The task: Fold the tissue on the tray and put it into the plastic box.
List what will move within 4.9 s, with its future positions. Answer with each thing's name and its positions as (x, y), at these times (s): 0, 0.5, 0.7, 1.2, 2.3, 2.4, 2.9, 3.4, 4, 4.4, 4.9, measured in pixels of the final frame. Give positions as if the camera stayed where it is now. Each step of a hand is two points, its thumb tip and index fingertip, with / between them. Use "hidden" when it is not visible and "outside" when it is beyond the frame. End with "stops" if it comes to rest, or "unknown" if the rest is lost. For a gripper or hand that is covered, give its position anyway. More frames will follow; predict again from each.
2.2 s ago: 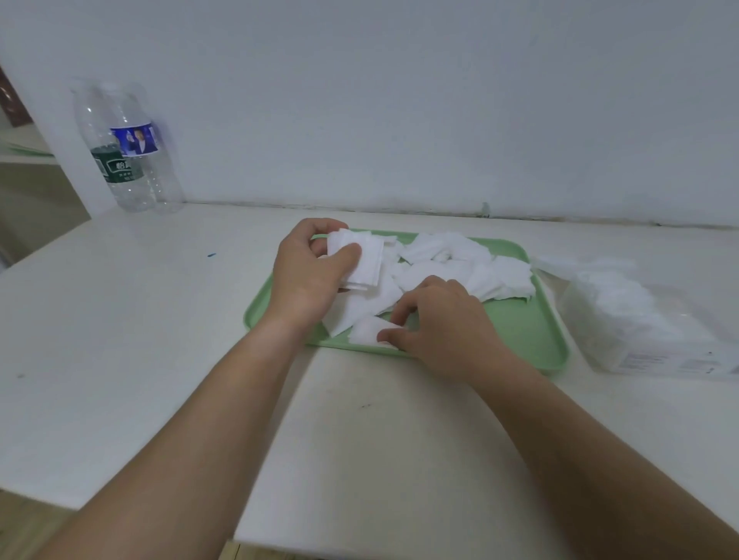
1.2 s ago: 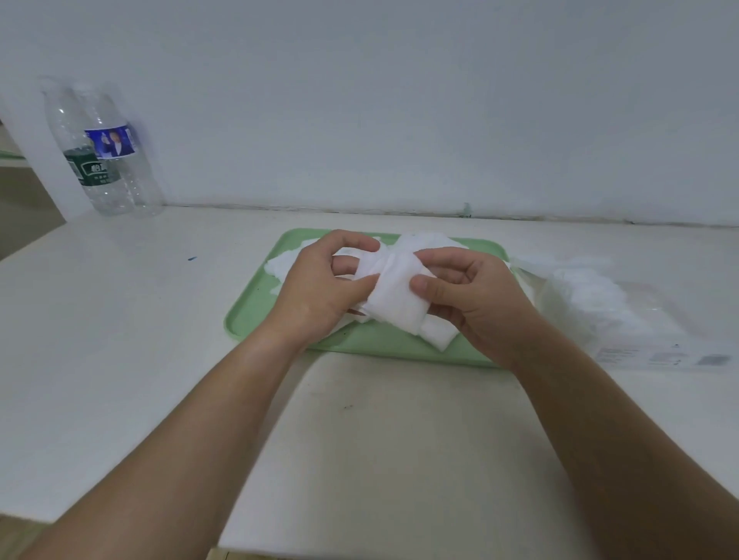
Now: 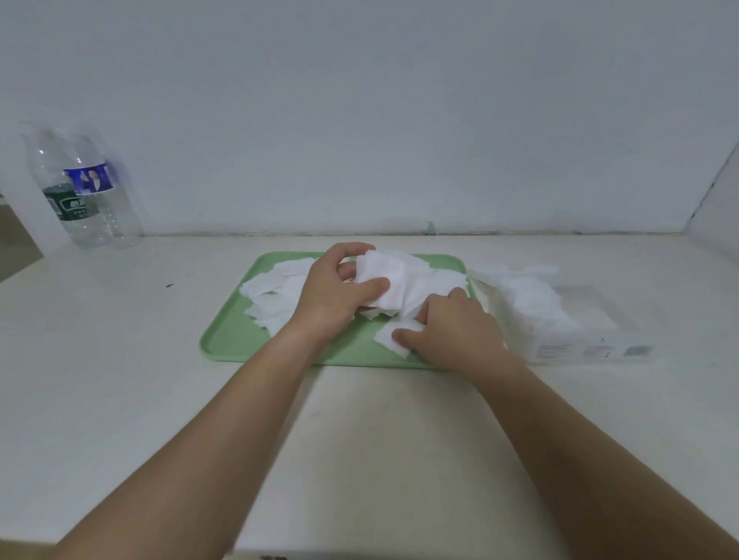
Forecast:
stack of folded white tissues: (381, 281) (359, 282) (361, 286) (393, 299) (287, 252) (274, 265) (278, 275) (269, 270) (297, 286) (321, 290) (329, 293)
white tissue square: (396, 336) (407, 311) (415, 288) (400, 299) hidden hidden hidden hidden hidden hidden hidden
white tissue square: hidden hidden hidden hidden (325, 312) (325, 312) (328, 313) (343, 299) (331, 292) (334, 287) hidden
left hand: (385, 287)/(375, 253) (363, 286)/(348, 255) (369, 290)/(351, 259) (385, 295)/(380, 277) (284, 263)/(271, 228) (272, 271)/(258, 240) (280, 283)/(266, 250) (267, 276)/(251, 248) (317, 292)/(301, 263) (325, 287)/(310, 260) (315, 267)/(319, 267)
right hand: (394, 330)/(423, 322) (410, 318)/(417, 296) (414, 292)/(433, 269) (400, 303)/(415, 280) (390, 286)/(382, 280) (370, 287)/(361, 280) (325, 313)/(341, 269) (345, 302)/(362, 310) (338, 284)/(334, 287) (344, 282)/(344, 283) (346, 285)/(356, 291)

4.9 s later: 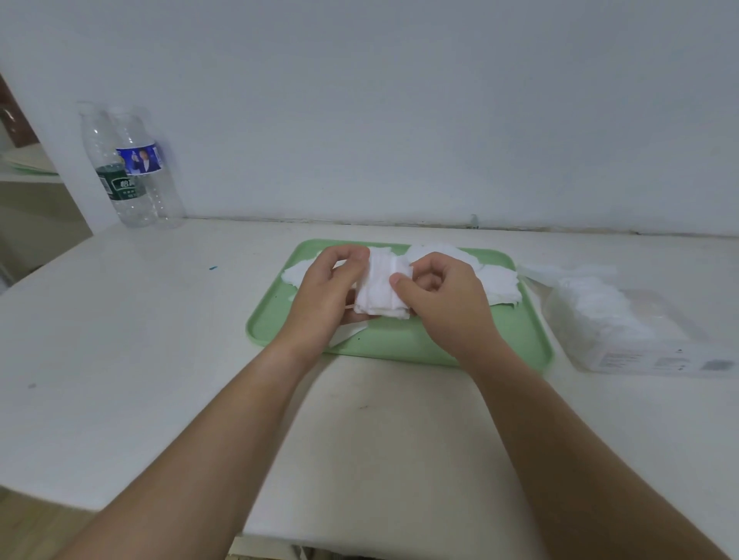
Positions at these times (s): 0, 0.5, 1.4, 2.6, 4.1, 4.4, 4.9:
stack of folded white tissues: (382, 284) (440, 275) (676, 303) (648, 312) hidden hidden hidden
folded white tissue bundle: hidden hidden hidden hidden (450, 247) (392, 242) (369, 237)
left hand: (368, 256)/(371, 256) (437, 274)/(417, 223) (672, 360)/(600, 259) (631, 310)/(583, 246) (448, 257)/(432, 244) (392, 245)/(393, 244) (370, 239)/(367, 238)
right hand: (397, 276)/(408, 283) (425, 271)/(428, 227) (681, 303)/(655, 286) (642, 286)/(640, 259) (463, 253)/(462, 260) (456, 269)/(449, 272) (420, 286)/(432, 276)

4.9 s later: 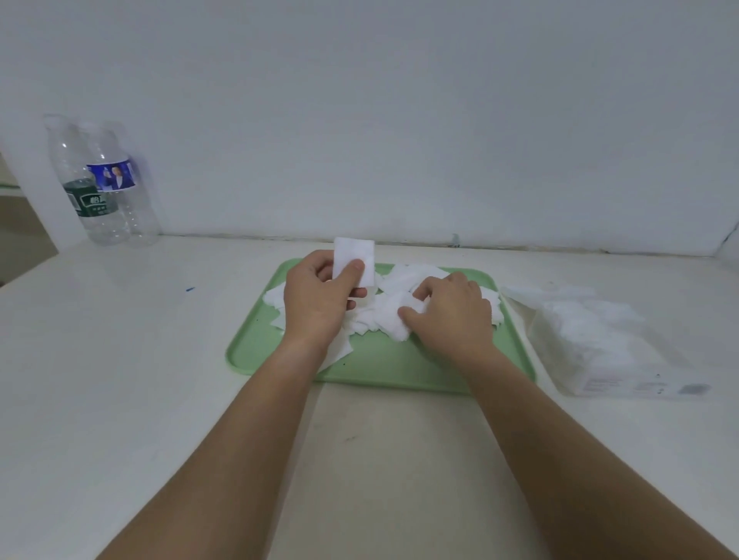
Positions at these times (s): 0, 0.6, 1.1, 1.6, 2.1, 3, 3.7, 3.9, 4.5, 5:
folded white tissue bundle: (354, 261) (385, 284) (403, 300) (403, 290) (282, 248) (340, 235) (351, 260) (359, 272) (278, 239) (281, 241)
white tissue square: (395, 316) (430, 275) (414, 295) hidden hidden hidden hidden hidden hidden hidden
white tissue square: hidden hidden hidden hidden hidden (393, 254) (370, 267) (365, 271) hidden hidden
left hand: (356, 263)/(352, 262) (380, 275)/(382, 275) (397, 290)/(413, 284) (398, 279)/(399, 278) (273, 247)/(275, 250) (334, 228)/(336, 227) (353, 255)/(364, 256) (356, 246)/(370, 267) (265, 232)/(273, 243) (266, 229)/(275, 240)
right hand: (405, 308)/(417, 298) (443, 274)/(438, 270) (423, 285)/(427, 282) (445, 270)/(442, 288) (354, 311)/(354, 304) (399, 246)/(397, 239) (365, 261)/(381, 245) (363, 264)/(382, 251) (350, 315)/(344, 312) (355, 308)/(344, 299)

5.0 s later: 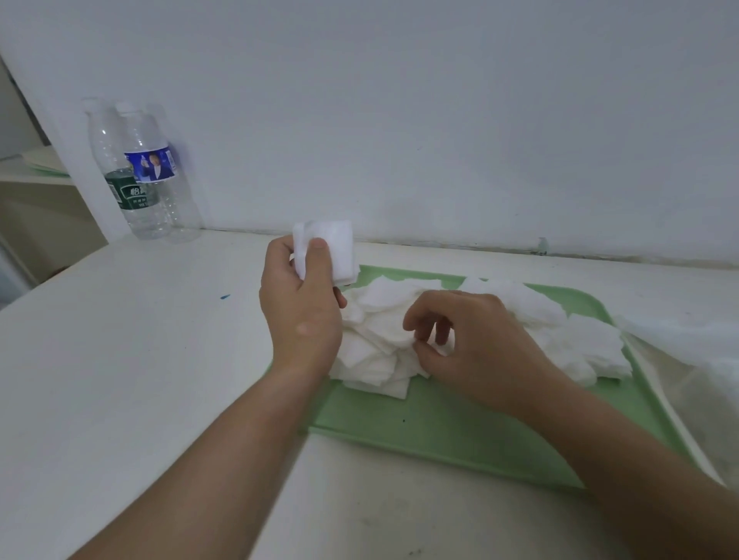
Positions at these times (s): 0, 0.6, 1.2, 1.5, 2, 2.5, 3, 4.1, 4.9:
folded white tissue bundle: (327, 252) (326, 256) (371, 269) (375, 278) (400, 284) (371, 275) (351, 267) (403, 300) (397, 289)
thin white tissue sheet: hidden (381, 296) (430, 267) (419, 284) (417, 294) (395, 301) (404, 299) (425, 268) (416, 270)
left hand: (309, 237)/(319, 251) (312, 244)/(319, 258) (363, 262)/(368, 271) (381, 274)/(375, 265) (379, 255)/(403, 276) (373, 277)/(364, 268) (344, 266)/(343, 265) (400, 282)/(395, 276) (393, 271)/(391, 277)
right hand: (420, 345)/(407, 334) (380, 298)/(378, 294) (441, 255)/(438, 252) (433, 271)/(419, 269) (419, 280)/(422, 280) (415, 307)/(413, 296) (431, 279)/(420, 273) (454, 244)/(444, 241) (448, 251)/(441, 251)

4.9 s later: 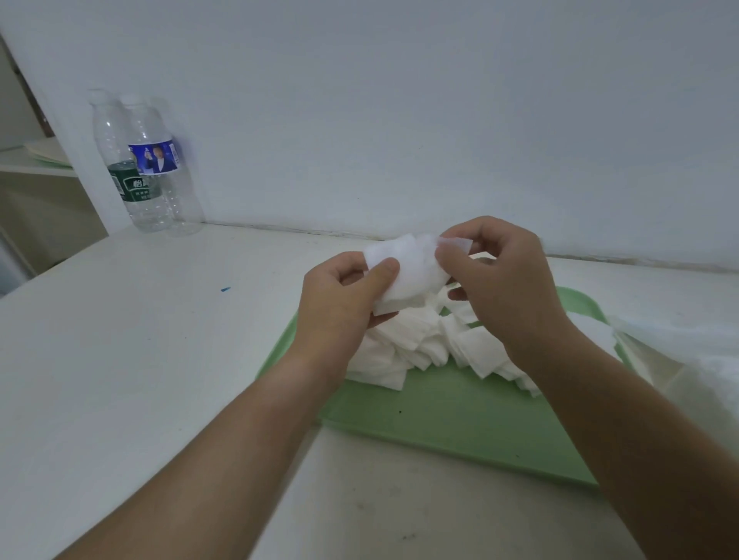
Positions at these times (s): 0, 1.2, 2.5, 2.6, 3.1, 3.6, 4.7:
folded white tissue bundle: (396, 283) (418, 294) (391, 278) (392, 279) (396, 282) (409, 291) (505, 299)
thin white tissue sheet: (416, 264) (418, 294) hidden hidden hidden hidden hidden
white tissue square: hidden hidden (470, 300) (471, 301) (485, 264) (430, 287) hidden
left hand: (392, 264)/(391, 271) (390, 256)/(407, 266) (392, 277)/(378, 254) (395, 279)/(381, 255) (394, 281)/(380, 255) (406, 284)/(396, 256) (494, 296)/(489, 239)
right hand: (447, 246)/(440, 246) (420, 277)/(437, 253) (468, 306)/(493, 289) (478, 305)/(495, 294) (490, 267)/(495, 256) (436, 285)/(445, 265) (516, 264)/(505, 258)

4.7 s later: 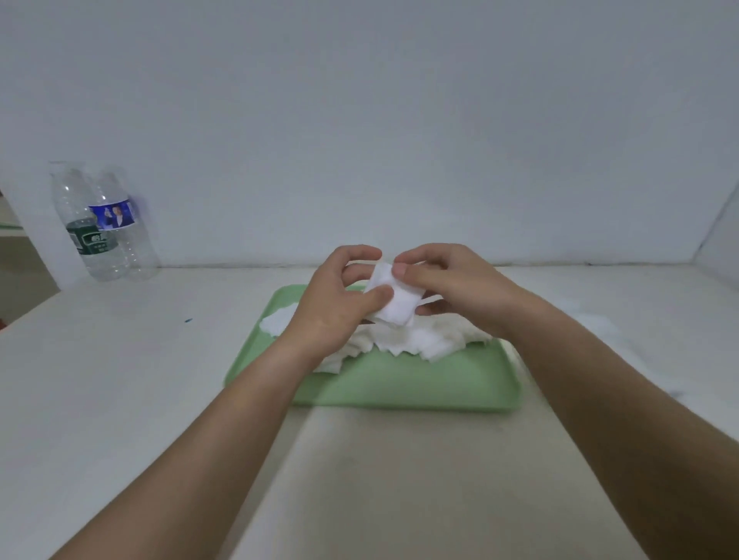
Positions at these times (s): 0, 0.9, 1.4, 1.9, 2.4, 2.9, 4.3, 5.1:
folded white tissue bundle: (394, 293) (665, 305) (613, 345) (607, 345) (611, 341) hidden hidden hidden
white tissue square: hidden hidden hidden hidden hidden hidden (380, 329) (329, 302)
left hand: (386, 292)/(379, 256) (630, 347)/(585, 300) (624, 378)/(560, 310) (614, 374)/(560, 309) (625, 363)/(563, 298) (443, 296)/(432, 282) (329, 303)/(331, 296) (331, 293)/(324, 286)
right hand: (394, 270)/(392, 267) (685, 309)/(667, 292) (623, 353)/(616, 333) (618, 345)/(613, 333) (621, 347)/(621, 320) (494, 304)/(493, 301) (373, 337)/(382, 331) (377, 281)/(363, 287)

